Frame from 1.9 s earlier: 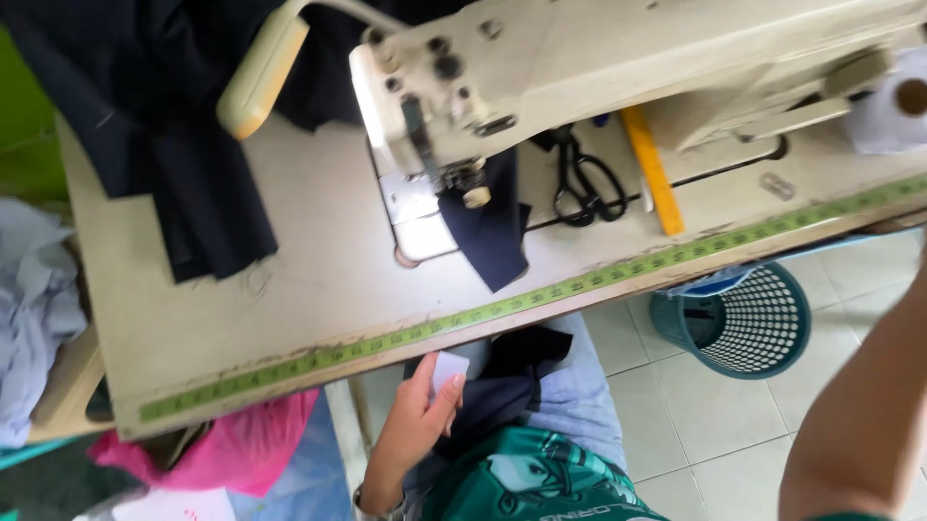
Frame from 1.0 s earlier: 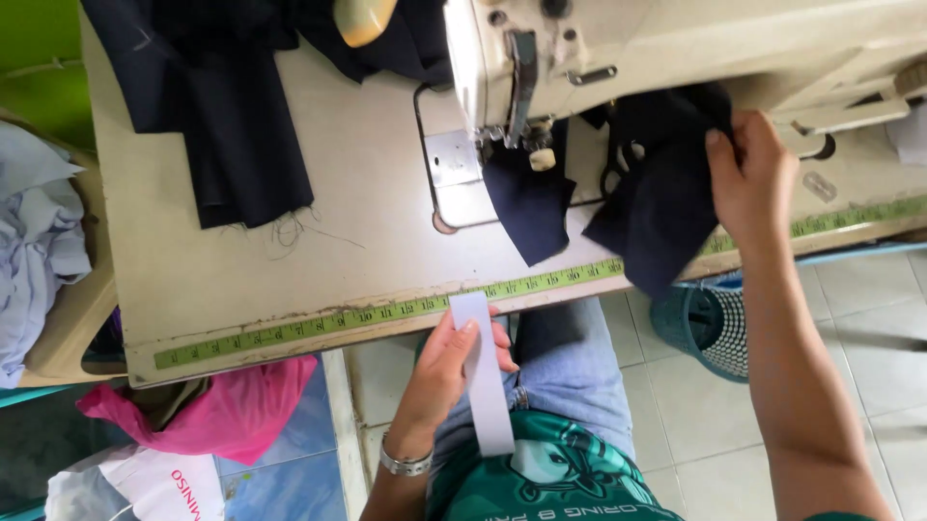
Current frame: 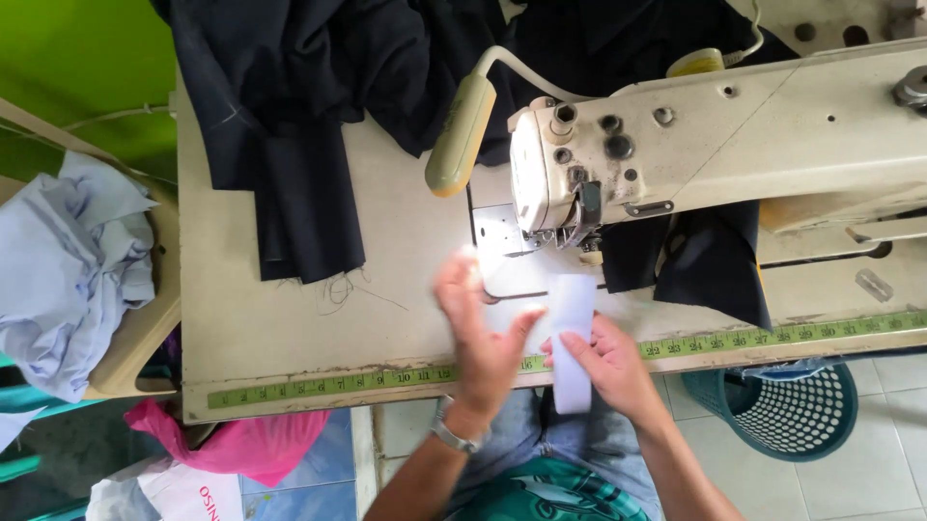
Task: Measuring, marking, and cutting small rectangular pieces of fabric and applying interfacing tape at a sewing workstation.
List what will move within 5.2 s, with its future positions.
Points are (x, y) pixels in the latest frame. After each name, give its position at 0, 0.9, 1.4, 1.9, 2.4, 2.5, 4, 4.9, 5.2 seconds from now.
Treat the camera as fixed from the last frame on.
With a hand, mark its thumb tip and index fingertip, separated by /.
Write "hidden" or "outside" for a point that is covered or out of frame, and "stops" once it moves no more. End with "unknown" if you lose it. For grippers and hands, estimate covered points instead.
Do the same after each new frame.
white interfacing strip: (572, 343) (627, 343) (596, 356) (911, 322) (870, 342) (837, 360) (631, 372) (608, 356) (591, 340)
loose navy fabric piece: (713, 263) (713, 263) (713, 263) (713, 263) (713, 263) (713, 263) (714, 235) hidden hidden
black tailor's scissors: hidden hidden hidden hidden hidden hidden hidden (687, 237) (723, 299)
cream gooseneck lamp: (459, 136) (432, 127) (433, 135) stops
left hand: (520, 288)/(484, 259) (402, 122)/(424, 118) (574, 333)/(572, 318) (719, 347)/(721, 327) (775, 384)/(762, 362) (739, 374)/(748, 365) (624, 306)/(648, 315) (597, 299)/(618, 295) (589, 278)/(607, 279)
right hand: (560, 336)/(560, 337) (618, 338)/(614, 335) (594, 340)/(599, 343) (908, 317)/(926, 335) (854, 352)/(873, 361) (867, 373)/(882, 374) (687, 259)/(712, 228) (692, 243)/(713, 233) (771, 343)/(730, 325)

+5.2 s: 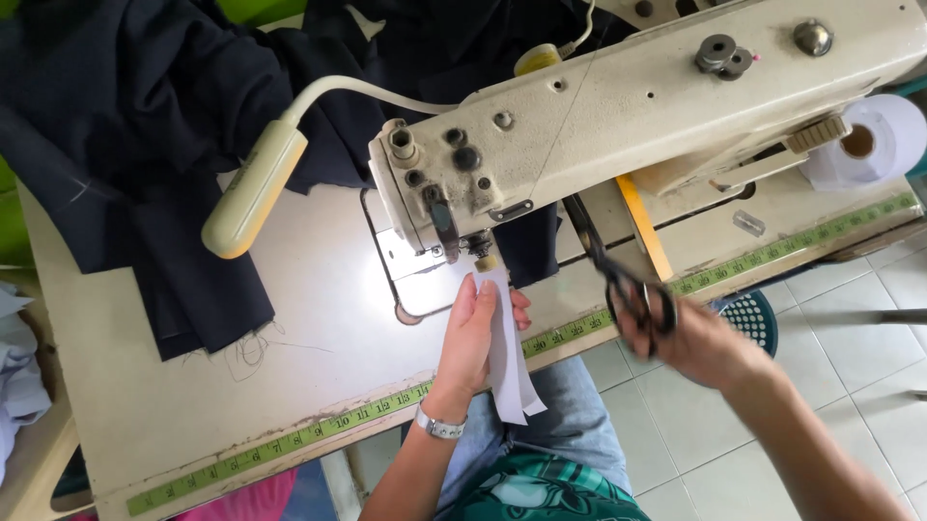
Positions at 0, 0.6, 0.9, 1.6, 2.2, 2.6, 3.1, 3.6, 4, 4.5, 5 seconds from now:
white interfacing strip: (503, 344) (532, 338) (514, 342) (527, 371) (609, 316) (769, 239) (735, 217) (738, 212) (772, 219) (537, 329) (526, 295)
curled white interfacing strip: hidden hidden hidden hidden (616, 373) (759, 219) (721, 259) (721, 258) (720, 252) (709, 241) (709, 241)
rectangular navy fabric piece: (527, 243) (527, 243) (527, 243) (527, 243) (527, 243) (527, 243) (540, 239) (508, 295) (423, 331) (457, 349) (394, 363)
black tailor's scissors: (614, 275) (628, 430) (625, 416) (651, 328) (603, 249) stops
left hand: (487, 284)/(506, 281) (554, 280)/(565, 295) (558, 306)/(551, 327) (569, 328)/(570, 346) (591, 291)/(603, 277) (571, 283)/(577, 263) (531, 253)/(527, 258) (489, 386)/(493, 374) (332, 389)/(341, 354) (486, 400)/(487, 374) (409, 409)/(403, 373)
right hand: (659, 309)/(621, 300) (662, 486)/(628, 497) (675, 466)/(637, 476) (650, 375)/(668, 381) (629, 318)/(633, 297) (777, 230)/(755, 248) (769, 214)/(753, 255) (767, 213)/(747, 233) (805, 211)/(800, 215) (552, 328)/(529, 318) (510, 332)/(521, 309)

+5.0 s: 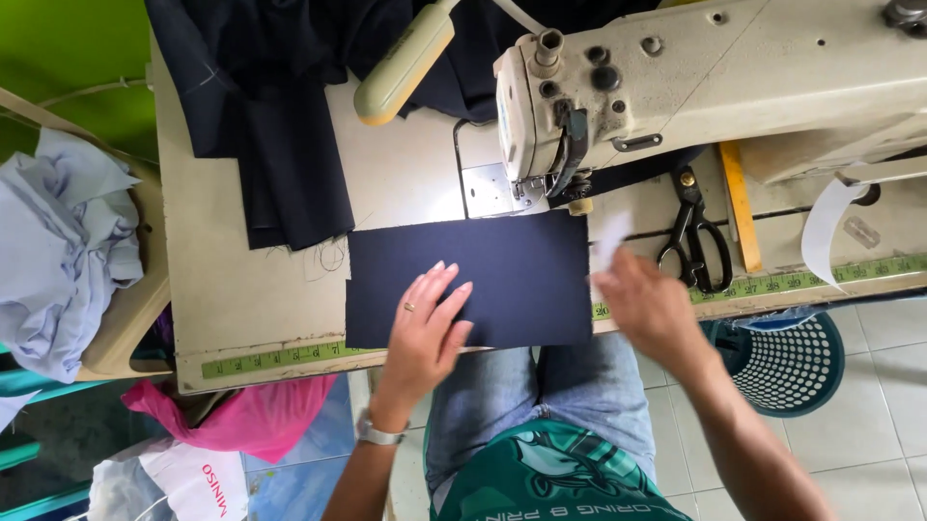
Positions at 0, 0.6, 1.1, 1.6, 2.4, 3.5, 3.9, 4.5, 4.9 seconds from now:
white interfacing strip: (608, 246) (513, 297) (503, 316) (508, 294) (506, 286) (516, 291) (507, 267) stops
rectangular navy fabric piece: (469, 281) (461, 280) (461, 280) (462, 270) (460, 262) (460, 262) (460, 262) (460, 269) (461, 261)
left hand: (476, 327)/(477, 291) (475, 313)/(482, 304) (464, 334)/(468, 324) (471, 333)/(472, 312) (470, 324)/(468, 306) (464, 299)/(460, 291) (459, 267)/(455, 268) (474, 315)/(463, 297) (470, 293)/(461, 289)
right hand: (585, 277)/(597, 262) (559, 303)/(553, 294) (552, 321)/(544, 316) (563, 296)/(551, 291) (558, 315)/(548, 285) (553, 292)/(555, 274) (551, 263)/(555, 245) (552, 296)/(547, 285) (554, 290)/(550, 278)

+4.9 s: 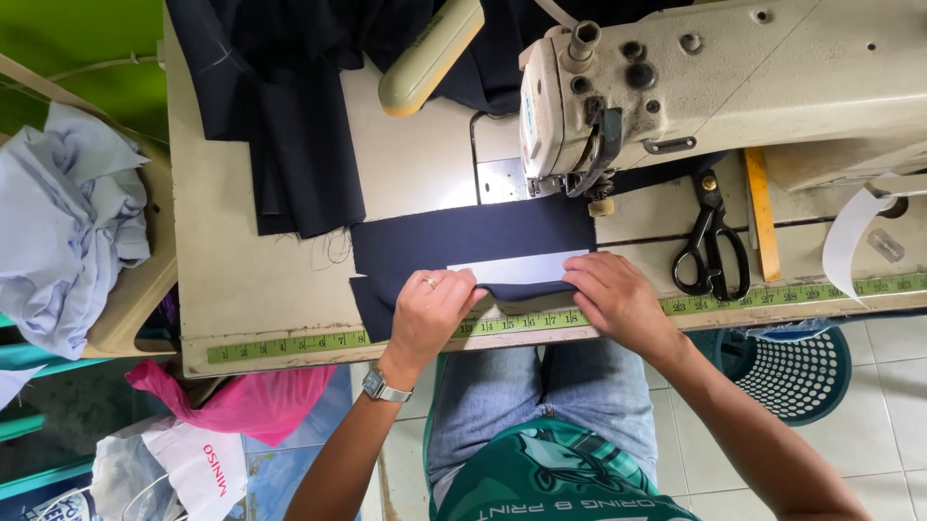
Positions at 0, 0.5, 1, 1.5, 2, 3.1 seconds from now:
rectangular navy fabric piece: (475, 258) (476, 256) (475, 253) (478, 251) (476, 246) (485, 276)
left hand: (482, 290)/(474, 286) (472, 299)/(467, 296) (471, 289)/(468, 288) (474, 258)/(473, 253) (491, 277)/(527, 274) (528, 274)/(524, 242)
right hand: (568, 291)/(565, 278) (570, 303)/(558, 286) (574, 285)/(569, 275) (568, 250)/(580, 250) (568, 244)/(580, 238) (540, 263)/(524, 243)

